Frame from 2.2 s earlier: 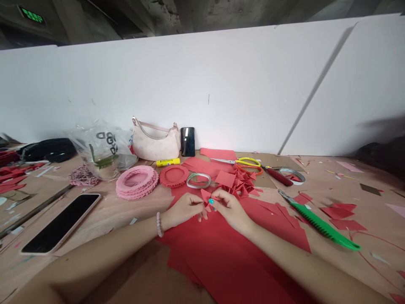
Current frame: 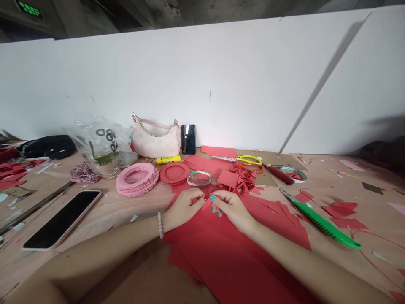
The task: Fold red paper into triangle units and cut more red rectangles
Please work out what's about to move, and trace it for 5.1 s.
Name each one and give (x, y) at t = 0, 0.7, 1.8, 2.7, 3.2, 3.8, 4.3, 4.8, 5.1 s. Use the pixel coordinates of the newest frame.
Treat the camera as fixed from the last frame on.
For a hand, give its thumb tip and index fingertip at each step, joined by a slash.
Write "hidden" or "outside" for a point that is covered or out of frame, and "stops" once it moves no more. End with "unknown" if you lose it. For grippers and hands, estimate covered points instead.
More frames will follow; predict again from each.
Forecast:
red paper folded into a triangle unit: (208, 201) (209, 204) (206, 211) hidden hidden hidden hidden hidden hidden
small red paper rectangle: (228, 179) (228, 179) (228, 179) (206, 210) (208, 212) (214, 183) (209, 205) (208, 206) (211, 201)
left hand: (207, 196)/(204, 207) (209, 201)/(206, 212) (209, 201)/(202, 213) (202, 196)/(206, 199) (302, 257)/(311, 243) (200, 176)/(209, 170) (203, 191)/(211, 197) (207, 194)/(212, 198) (207, 195)/(207, 183)
right hand: (210, 196)/(208, 203) (210, 197)/(217, 213) (210, 197)/(216, 214) (210, 202)/(216, 212) (205, 202)/(211, 209) (217, 188)/(217, 198) (213, 190)/(221, 202) (216, 191)/(212, 190) (218, 192)/(214, 189)

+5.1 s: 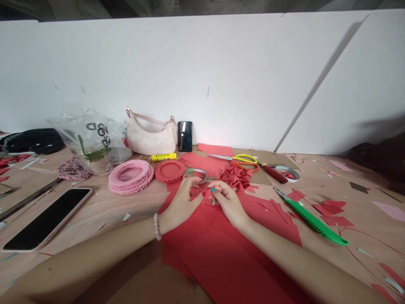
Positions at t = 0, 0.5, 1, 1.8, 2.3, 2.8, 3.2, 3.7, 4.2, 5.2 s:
left hand: (203, 194)/(203, 182) (206, 193)/(204, 206) (205, 193)/(201, 203) (208, 198)/(209, 198) (205, 197)/(207, 191) (208, 203)/(210, 195) (212, 208)/(210, 198) (212, 208)/(208, 200) (205, 196)/(204, 189) (204, 192)/(203, 194)
right hand: (213, 191)/(210, 188) (211, 195)/(209, 191) (211, 193)/(210, 192) (207, 196)/(207, 192) (207, 200)/(207, 197) (207, 199)/(209, 199) (210, 203)/(209, 200) (209, 202)/(207, 197) (206, 198)/(203, 188) (209, 197)/(204, 188)

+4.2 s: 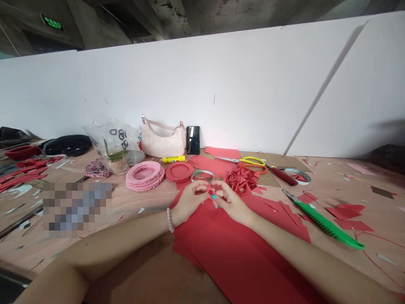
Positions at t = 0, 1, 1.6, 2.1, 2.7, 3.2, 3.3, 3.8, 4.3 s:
left hand: (212, 194)/(211, 187) (211, 189)/(211, 192) stops
right hand: (213, 195)/(210, 186) (216, 195)/(212, 186) (215, 190)/(214, 189) (216, 190)/(215, 194) (217, 191)/(212, 190) (218, 195)/(211, 192) (218, 194)/(212, 192) (218, 195)/(211, 194) (216, 195)/(212, 196)

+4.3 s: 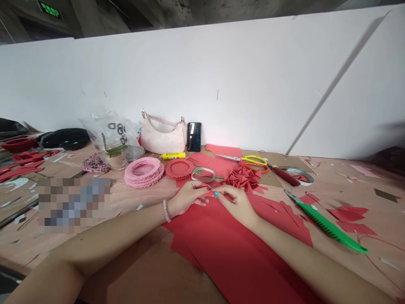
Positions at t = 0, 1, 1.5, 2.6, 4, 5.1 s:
left hand: (213, 189)/(213, 191) (214, 192)/(213, 197) (213, 191)/(214, 196) (214, 194)/(215, 203) (212, 196)/(213, 199) (212, 197)/(210, 204)
right hand: (217, 193)/(212, 195) (220, 193)/(225, 200) (219, 193)/(212, 193) (216, 195)/(220, 199) (217, 194)/(215, 192) (219, 198)/(219, 205)

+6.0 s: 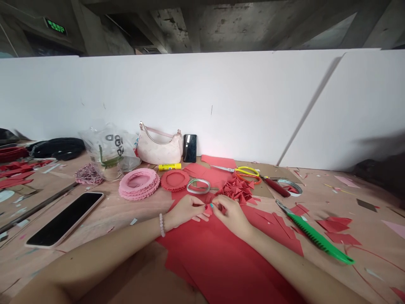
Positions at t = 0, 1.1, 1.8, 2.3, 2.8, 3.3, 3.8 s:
small red paper rectangle: (209, 208) (207, 205) (212, 205) (210, 207) (209, 210) (209, 211) (238, 180)
left hand: (208, 208)/(208, 215) (207, 200)/(208, 205) (207, 207)/(207, 207) (211, 211)/(216, 214) (213, 213)/(217, 218) (214, 214)/(214, 222) (205, 201)/(208, 207)
right hand: (215, 205)/(215, 211) (214, 206)/(207, 209) (216, 201)/(211, 201) (215, 204)/(209, 204) (213, 206)/(212, 211) (213, 207)/(213, 214) (240, 180)/(236, 169)

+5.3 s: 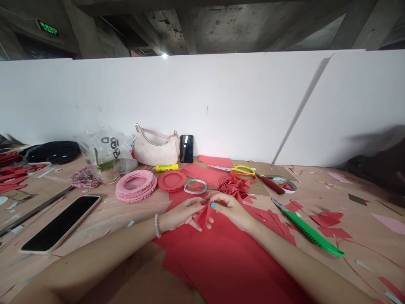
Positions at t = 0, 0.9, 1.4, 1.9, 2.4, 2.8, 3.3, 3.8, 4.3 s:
small red paper rectangle: (204, 216) (208, 221) (209, 221) (212, 214) (210, 214) (208, 209) (204, 202) (206, 206) (206, 208)
left hand: (207, 204)/(212, 208) (201, 210)/(201, 219) (201, 210)/(203, 221) (203, 210)/(207, 219) (204, 203)/(201, 214) (201, 199)/(201, 210) (200, 196)/(204, 201) (202, 206)/(206, 207) (204, 206)/(206, 211)

